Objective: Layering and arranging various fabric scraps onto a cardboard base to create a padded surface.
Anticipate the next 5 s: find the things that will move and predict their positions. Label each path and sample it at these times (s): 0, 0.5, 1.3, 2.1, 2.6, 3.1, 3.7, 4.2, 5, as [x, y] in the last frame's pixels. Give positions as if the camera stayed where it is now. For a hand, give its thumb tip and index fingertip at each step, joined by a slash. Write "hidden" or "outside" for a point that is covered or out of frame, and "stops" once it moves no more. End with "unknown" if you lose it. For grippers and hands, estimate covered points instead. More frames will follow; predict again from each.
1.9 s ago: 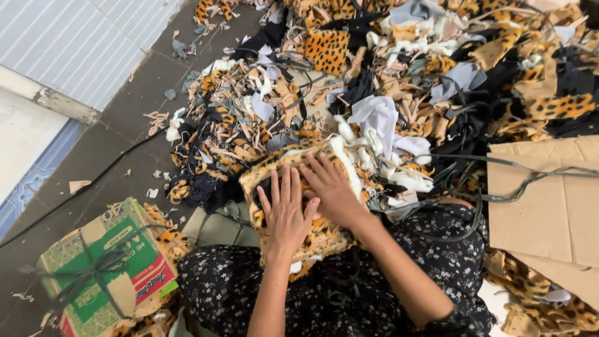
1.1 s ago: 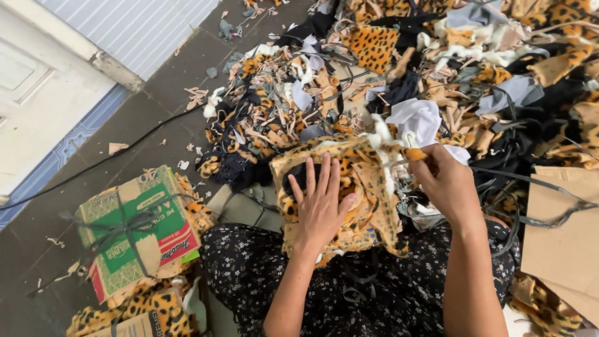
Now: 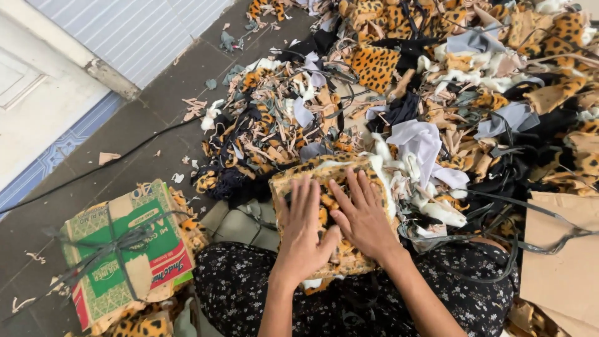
large leopard-print fabric piece: [374, 67] [374, 67] [374, 67] [373, 65] [351, 88] [361, 113] [350, 133] [349, 197] [336, 195]
left hand: [336, 226]/[314, 179] [348, 211]/[326, 182] [373, 171]/[353, 150] [362, 77]/[356, 78] [348, 101]/[339, 107] [386, 101]/[353, 91] [325, 132]/[321, 102] [306, 219]/[306, 175] [299, 204]/[277, 174]
right hand: [332, 212]/[331, 180] [328, 211]/[328, 182] [366, 143]/[361, 131] [373, 90]/[374, 83] [357, 107]/[353, 105] [375, 94]/[357, 105] [394, 121]/[389, 113] [394, 196]/[378, 170] [390, 194]/[380, 167]

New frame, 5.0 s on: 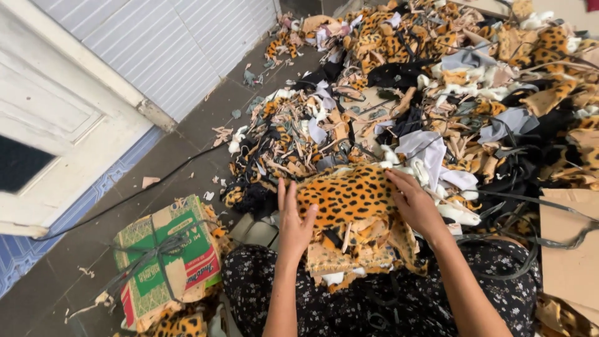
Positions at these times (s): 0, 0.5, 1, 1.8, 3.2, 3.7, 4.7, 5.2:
large leopard-print fabric piece: [346, 197] [345, 182] [340, 197] stops
small leopard-print scrap: hidden hidden [470, 145] [435, 152] [404, 228] [391, 224] [394, 235] [390, 233]
left hand: [314, 204]/[294, 180] [355, 203]/[340, 176] [352, 207]/[335, 180] [420, 204]/[402, 179] [397, 228]/[391, 214] [382, 219]/[370, 197] [380, 234]/[389, 222] [400, 239]/[385, 209]
right hand: [396, 195]/[385, 171] [349, 201]/[352, 172] [398, 158]/[360, 168] [436, 156]/[446, 156] [413, 233]/[416, 218] [417, 290]/[420, 276] [406, 239]/[411, 226] [387, 232]/[395, 210]

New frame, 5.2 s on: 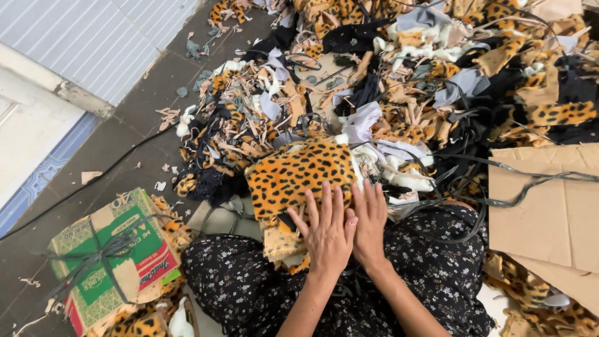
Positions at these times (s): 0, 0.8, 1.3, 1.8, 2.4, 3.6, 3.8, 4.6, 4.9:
small leopard-print scrap: [349, 208] [358, 228] stops
pale leopard-print fabric patch: hidden hidden hidden [384, 118] [406, 124] [346, 204] [289, 234] [272, 222] [269, 218]
left hand: [356, 215]/[340, 185] [384, 160]/[360, 143] [382, 160]/[379, 152] [361, 163]/[361, 133] [407, 121]/[403, 136] [351, 171]/[367, 182] [307, 207]/[309, 204] [280, 208]/[269, 199] [281, 207]/[268, 197]
right hand: [346, 208]/[353, 184] [357, 150]/[356, 133] [375, 196]/[371, 186] [379, 130]/[372, 120] [409, 139]/[417, 122] [401, 183]/[386, 171] [351, 205]/[342, 197] [338, 182]/[338, 177] [333, 186]/[330, 180]

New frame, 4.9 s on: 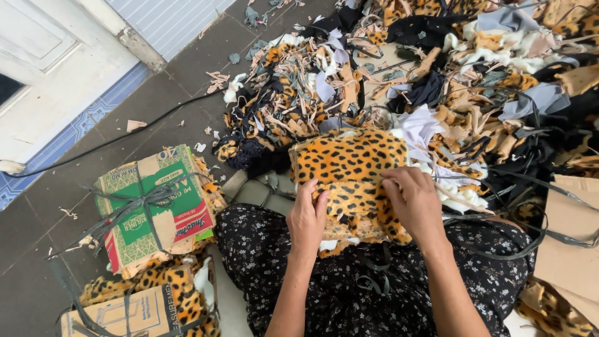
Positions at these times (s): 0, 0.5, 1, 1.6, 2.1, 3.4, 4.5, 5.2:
pale leopard-print fabric patch: [354, 200] [355, 198] [379, 189] [397, 147] [397, 147] [397, 147] [397, 147] hidden
tan-backed leopard-print fabric patch: hidden hidden hidden hidden [461, 133] [450, 140] [455, 167] [379, 216]
rounded tan-backed leopard scrap: hidden hidden hidden hidden hidden hidden [442, 144] [432, 175]
left hand: [327, 192]/[316, 180] [327, 193]/[312, 179] [353, 174]/[340, 152] [372, 174]/[356, 142] [410, 181]/[399, 146] [433, 179]/[421, 157] [441, 174]/[418, 143] [362, 206]/[359, 198]
right hand: [386, 181]/[383, 175] [376, 185]/[375, 181] [348, 177]/[345, 150] [406, 145]/[404, 127] [412, 158]/[413, 147] [485, 146]/[490, 133] [472, 165]/[488, 151] [413, 210]/[413, 192]

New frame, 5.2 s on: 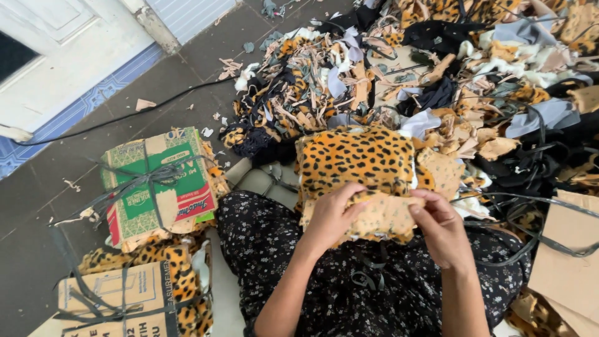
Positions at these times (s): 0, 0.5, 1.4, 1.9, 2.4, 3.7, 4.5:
tan-backed leopard-print fabric patch: [382, 213] [357, 210] [349, 214] [343, 208] [343, 215] [358, 206] [364, 207]
left hand: [367, 202]/[364, 194] [337, 204]/[325, 194] [343, 214]/[337, 206] [329, 209]/[319, 196] [340, 217]/[341, 209] [332, 215]/[321, 185] [367, 186]/[354, 156]
right hand: [416, 211]/[417, 193] [377, 208]/[379, 190] [366, 220]/[368, 218] [358, 220]/[349, 217] [346, 221]/[341, 205] [375, 222]/[383, 219] [364, 177]/[370, 149]

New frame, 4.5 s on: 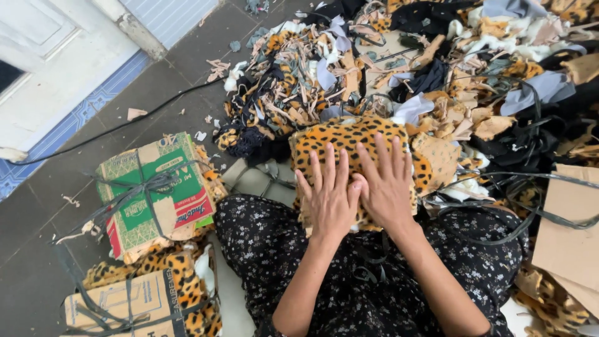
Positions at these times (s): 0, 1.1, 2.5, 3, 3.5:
left hand: [359, 180]/[344, 151] [354, 175]/[339, 148] [348, 171]/[337, 147] [354, 171]/[342, 146] [559, 248]/[544, 228]
right hand: [356, 172]/[359, 143] [359, 164]/[358, 138] [353, 162]/[356, 137] [359, 165]/[360, 141] outside

